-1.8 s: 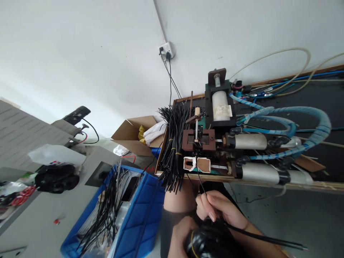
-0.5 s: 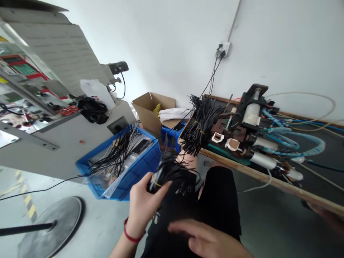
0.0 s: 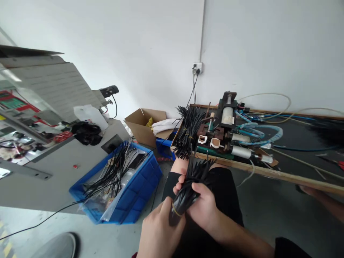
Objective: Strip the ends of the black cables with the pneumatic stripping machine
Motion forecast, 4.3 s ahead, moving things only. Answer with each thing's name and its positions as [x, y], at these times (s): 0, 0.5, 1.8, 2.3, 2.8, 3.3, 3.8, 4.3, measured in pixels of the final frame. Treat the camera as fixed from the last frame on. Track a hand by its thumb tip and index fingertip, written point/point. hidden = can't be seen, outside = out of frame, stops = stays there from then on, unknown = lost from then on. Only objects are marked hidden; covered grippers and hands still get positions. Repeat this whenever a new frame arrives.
bundle of black cables: [189, 189] [210, 187] [239, 155] [251, 159] [280, 194] [291, 218] [308, 215] [293, 207]
left hand: [174, 212]/[174, 217] [190, 220]/[188, 217] [206, 154]/[208, 166] [221, 150]/[229, 153] [253, 173]/[255, 189] [256, 176]/[271, 193] [270, 237]/[271, 204] [252, 174]/[255, 189]
right hand: [194, 184]/[185, 169] [210, 174]/[211, 172] [252, 149]/[243, 130] [263, 156]/[255, 138] [286, 191]/[284, 159] [302, 213]/[297, 181] [309, 208]/[314, 183] [298, 197]/[295, 173]

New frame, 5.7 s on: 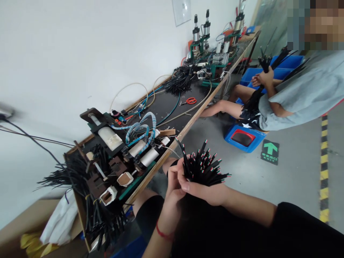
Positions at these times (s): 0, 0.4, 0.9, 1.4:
bundle of black cables: [198, 179] [187, 168] [186, 167] [180, 170]
left hand: [185, 179]/[183, 166] [178, 173]/[192, 167] [182, 148]/[192, 148] [175, 144]/[179, 148]
right hand: [180, 186]/[185, 187] [174, 169]/[173, 163] [171, 170]/[168, 154] [166, 170]/[166, 164]

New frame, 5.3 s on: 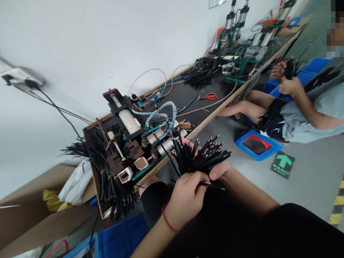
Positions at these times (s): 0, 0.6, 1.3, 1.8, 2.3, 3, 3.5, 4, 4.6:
bundle of black cables: [198, 166] [192, 173] [185, 173] [188, 181] [180, 181] [172, 185] [185, 216] [198, 225] [182, 198]
left hand: [200, 184]/[210, 185] [183, 179]/[187, 183] [182, 185]/[184, 189] [170, 189]/[169, 189] [156, 202]/[157, 204] [168, 223]/[171, 224] outside outside [185, 253]/[187, 248]
right hand: [212, 177]/[178, 149] [185, 183]/[171, 153] [173, 177]/[167, 148] [176, 180]/[171, 162] [183, 173]/[173, 179] [167, 175]/[164, 175] [191, 219]/[170, 211] [213, 233]/[182, 216] [186, 211]/[178, 197]

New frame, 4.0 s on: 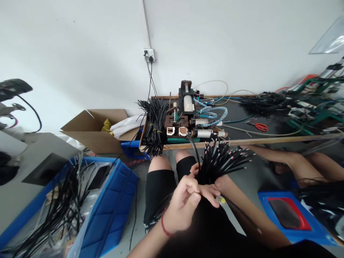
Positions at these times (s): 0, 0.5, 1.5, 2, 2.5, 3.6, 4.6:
bundle of black cables: [212, 171] [204, 158] [206, 185] [204, 185] [185, 171] [175, 192] [176, 171]
left hand: [198, 195]/[198, 198] [196, 177]/[195, 180] [199, 162]/[197, 164] [206, 175]/[208, 174] [187, 151]/[188, 154] [173, 159]/[178, 167] [175, 151]/[181, 164]
right hand: [216, 186]/[196, 170] [200, 169]/[197, 161] [208, 176]/[208, 175] [203, 170]/[202, 170] unknown

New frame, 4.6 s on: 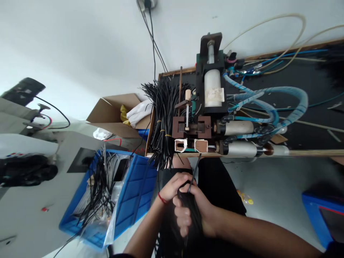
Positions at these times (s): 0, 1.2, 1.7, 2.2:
bundle of black cables: [189, 208] [184, 191] [184, 192] [188, 196]
left hand: [189, 175]/[198, 191] [152, 173]/[154, 162] [187, 157]/[185, 169] [190, 152]/[188, 167]
right hand: [181, 190]/[181, 203] [177, 172]/[171, 185] unknown

